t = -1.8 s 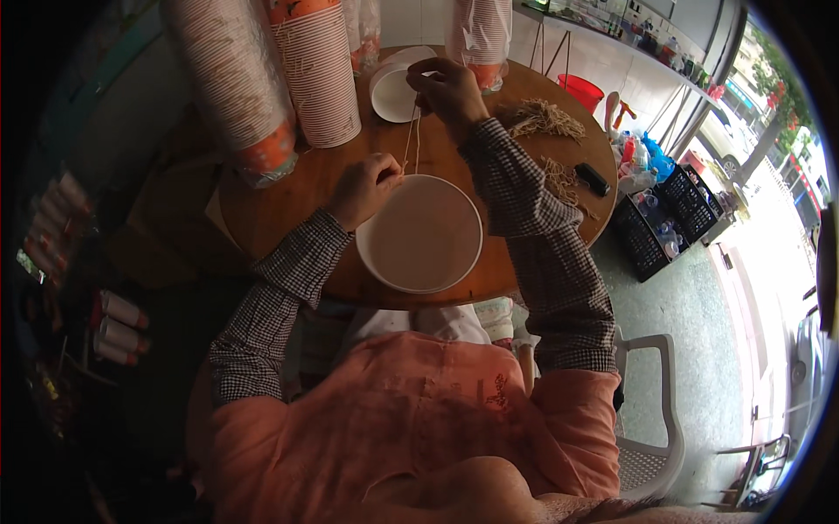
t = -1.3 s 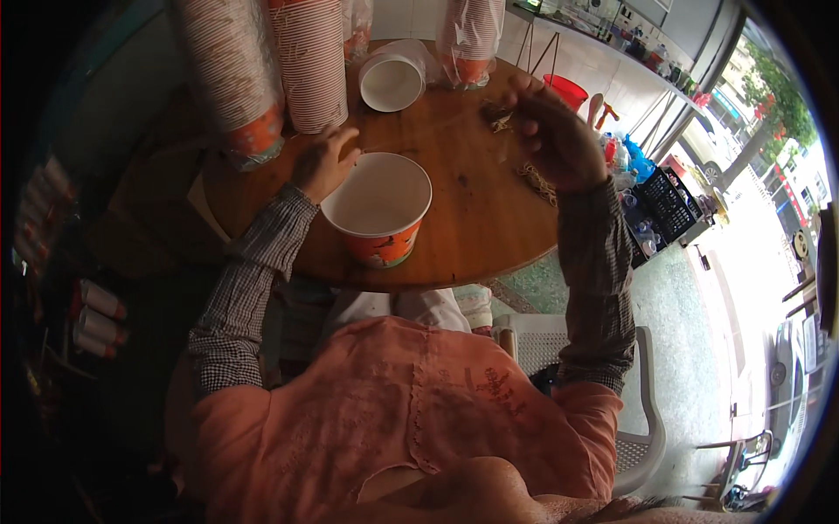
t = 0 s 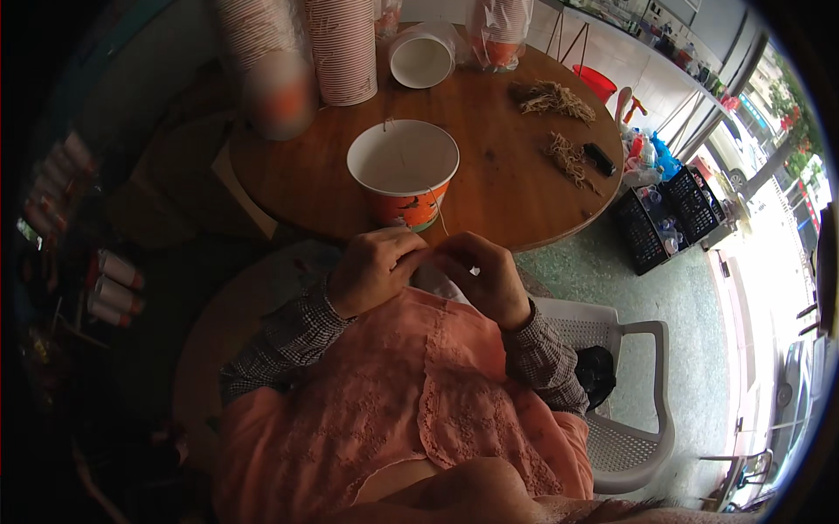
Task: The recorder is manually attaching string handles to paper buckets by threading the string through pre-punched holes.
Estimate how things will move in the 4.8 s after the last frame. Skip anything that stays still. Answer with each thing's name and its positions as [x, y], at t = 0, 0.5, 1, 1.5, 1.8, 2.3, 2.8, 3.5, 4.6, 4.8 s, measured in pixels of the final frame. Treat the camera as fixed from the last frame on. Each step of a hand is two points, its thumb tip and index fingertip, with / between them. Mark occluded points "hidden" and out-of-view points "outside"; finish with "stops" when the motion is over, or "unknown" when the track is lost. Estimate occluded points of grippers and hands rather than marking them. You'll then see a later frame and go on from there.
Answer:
tan twine string: [440, 216] [446, 217] [444, 215] [494, 149] [442, 168] [434, 168] [439, 176] [429, 183] [424, 165] [432, 167]
left hand: [427, 252]/[424, 248] [431, 233]/[428, 250] [441, 242]/[436, 234] [414, 194]/[419, 170] [413, 190]/[417, 175] [408, 190]/[410, 172] [415, 197]/[419, 183] [425, 193]/[424, 191] [420, 180]/[419, 177] [417, 176]/[419, 175]
right hand: [447, 259]/[444, 249] [459, 248]/[460, 246] [458, 248]/[456, 241] [549, 144]/[548, 140] [451, 195]/[451, 187] [430, 193]/[436, 189] [429, 198]/[433, 193] [438, 175]/[437, 170] [438, 165]/[438, 154] [457, 159]/[457, 148]

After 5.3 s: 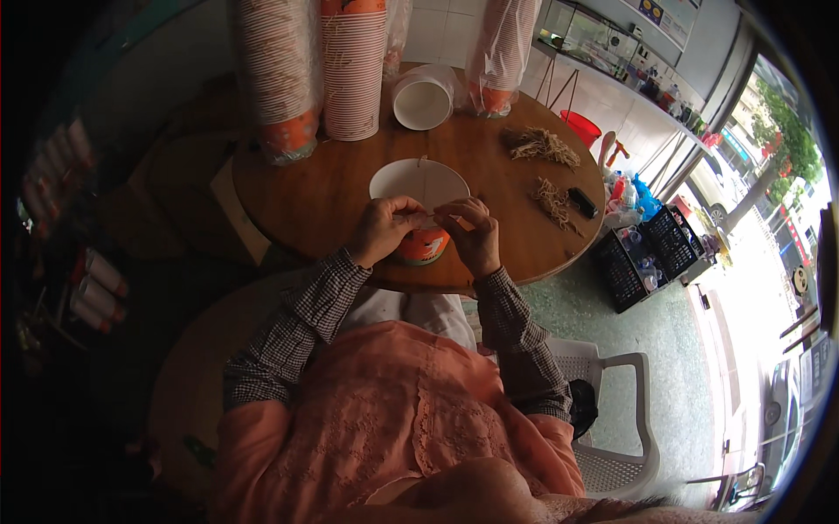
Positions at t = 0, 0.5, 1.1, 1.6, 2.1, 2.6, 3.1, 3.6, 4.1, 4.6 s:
left hand: [425, 217]/[424, 216] [421, 214]/[417, 214] [421, 200]/[423, 196] [423, 201]/[422, 191] [420, 206]/[419, 200] [421, 205]/[423, 203] [425, 203]/[431, 204] [420, 229]/[423, 223] [419, 229]/[419, 226] [410, 214]/[410, 212]
right hand: [441, 219]/[442, 211] [450, 202]/[452, 197] [434, 208]/[435, 201] [439, 203]/[432, 200] [436, 213]/[437, 208] [436, 210]/[436, 205] [438, 212]/[439, 206] [455, 209]/[456, 205] [467, 209]/[463, 197] [441, 215]/[429, 211]

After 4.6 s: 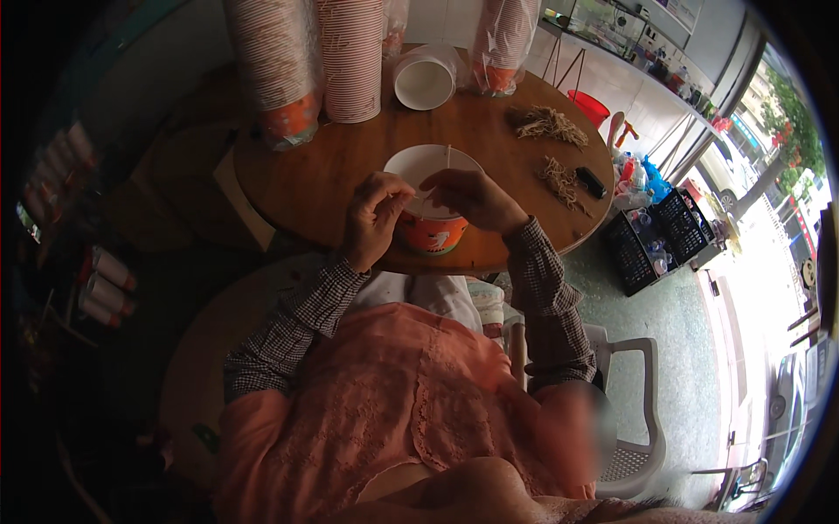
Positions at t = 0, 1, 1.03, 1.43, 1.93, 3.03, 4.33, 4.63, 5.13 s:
orange paper bucket: [433, 198] [440, 201] [443, 201] [446, 195] [437, 169] outside outside outside outside
tan twine string: [430, 193] [444, 187] [449, 185] [468, 193] [442, 180] hidden hidden hidden hidden
left hand: [408, 193]/[408, 191] [440, 203]/[433, 202] [439, 206]/[432, 204] [432, 213]/[427, 210] [415, 177]/[417, 168] outside [316, 7]/outside [349, 59]/[357, 43] [395, 117]/[386, 108]
right hand: [440, 193]/[428, 189] [446, 161]/[447, 148] [456, 153]/[458, 140] [531, 152]/[536, 148] [460, 249]/[454, 223] [470, 251]/[469, 238] [469, 259]/[466, 246] [473, 248]/[470, 239] [447, 120]/[451, 116]

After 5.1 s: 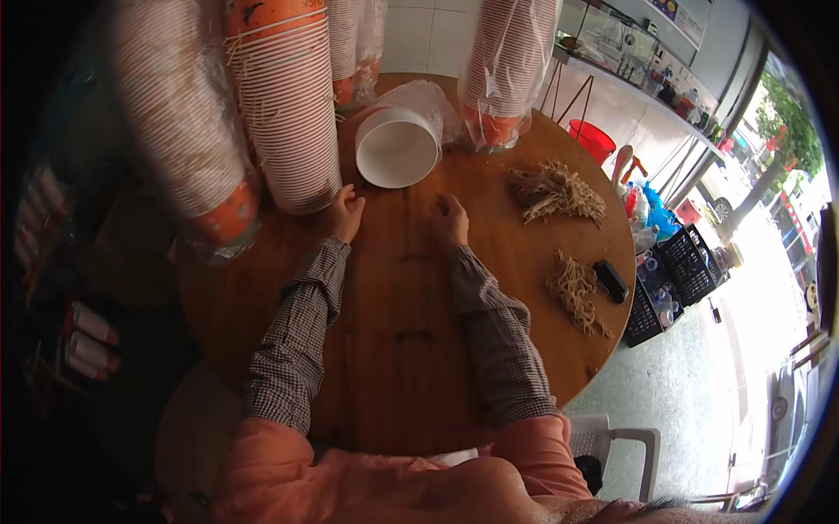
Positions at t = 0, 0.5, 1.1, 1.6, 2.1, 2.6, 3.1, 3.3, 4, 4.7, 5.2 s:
orange paper bucket: [397, 151] [395, 150] [392, 203] [361, 265] [358, 254] stops
tan twine string: hidden hidden hidden hidden [521, 288] [458, 316] [461, 327] [465, 315] [448, 326] [444, 331] [440, 324]
left hand: [364, 195]/[353, 181] [364, 167]/[354, 167] [355, 232]/[345, 217] [314, 269]/[290, 233] [443, 317]/[448, 292] [442, 316]/[451, 317] [443, 327]/[450, 329] [438, 327]/[444, 331] [436, 314]/[447, 297] [430, 306]/[444, 307] [432, 312]/[438, 294]
right hand: [431, 202]/[436, 193] [431, 160]/[441, 161] [443, 235]/[452, 210] [555, 283]/[559, 281] [469, 304]/[466, 300] [472, 300]/[472, 296] [474, 303]/[472, 299] [509, 289]/[509, 285] [453, 300]/[454, 297] [462, 316]/[459, 345] [454, 303]/[445, 297]

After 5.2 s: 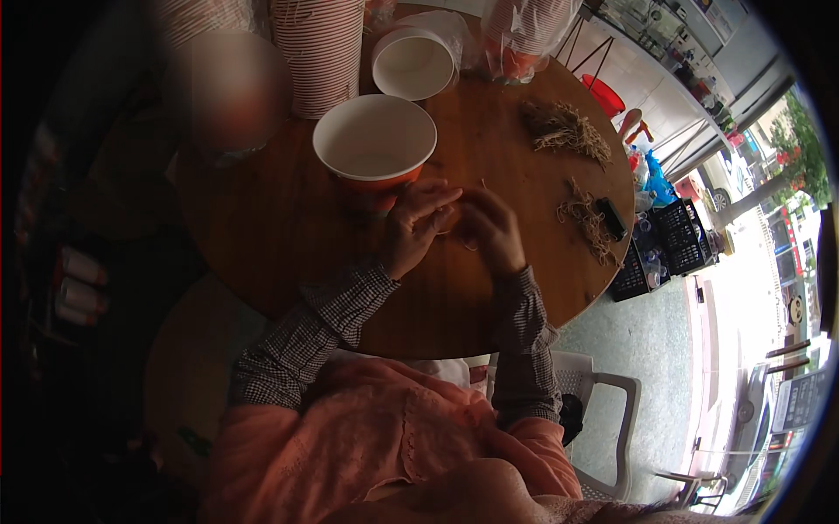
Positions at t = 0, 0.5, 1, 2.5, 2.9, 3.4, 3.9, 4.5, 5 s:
orange paper bucket: [375, 148] [375, 148] [375, 148] [375, 148] [370, 154] [376, 264] [366, 280] [388, 258] [391, 241]
tan twine string: [458, 223] [462, 227] [461, 227] [463, 248] [467, 250] [489, 293] [485, 309] [482, 302] [440, 273]
left hand: [451, 209]/[458, 192] [428, 189]/[450, 211] [439, 198]/[443, 218] [415, 243]/[423, 241] [331, 169]/[343, 142] [382, 309]/[383, 281] [376, 331]/[379, 305] [400, 324]/[396, 313] [420, 289]/[428, 274]
right hand: [473, 203]/[463, 197] [461, 215]/[463, 216] [461, 218]/[462, 217] [441, 249]/[440, 255] [454, 261]/[451, 263] [427, 314]/[433, 309] [412, 328]/[420, 322] [445, 315]/[447, 295] [445, 286]/[437, 270]

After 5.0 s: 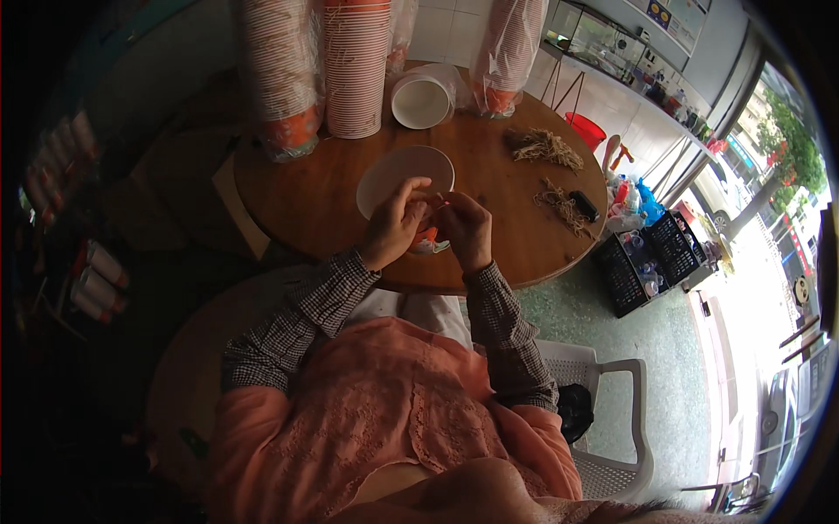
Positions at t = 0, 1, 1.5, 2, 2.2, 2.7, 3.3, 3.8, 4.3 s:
orange paper bucket: [408, 194] [399, 204] [408, 205] [410, 206] [419, 213] [418, 216] [418, 213] [416, 213] [410, 214]
tan twine string: [439, 196] [459, 232] [444, 257] [445, 256] [460, 230] [454, 247] stops
left hand: [426, 205]/[432, 196] [435, 198]/[433, 203] [451, 210]/[450, 216] [449, 208]/[450, 205] [440, 201]/[442, 196] [455, 210]/[459, 197] [452, 210]/[451, 202] [452, 208]/[454, 202] [450, 202]/[455, 204]
right hand: [443, 207]/[438, 199] [473, 223]/[471, 217] [474, 206]/[477, 198] [478, 206]/[481, 203] [476, 214]/[479, 209] [462, 203]/[461, 200] [463, 213]/[468, 208] [466, 213]/[473, 205] [464, 213]/[466, 202]

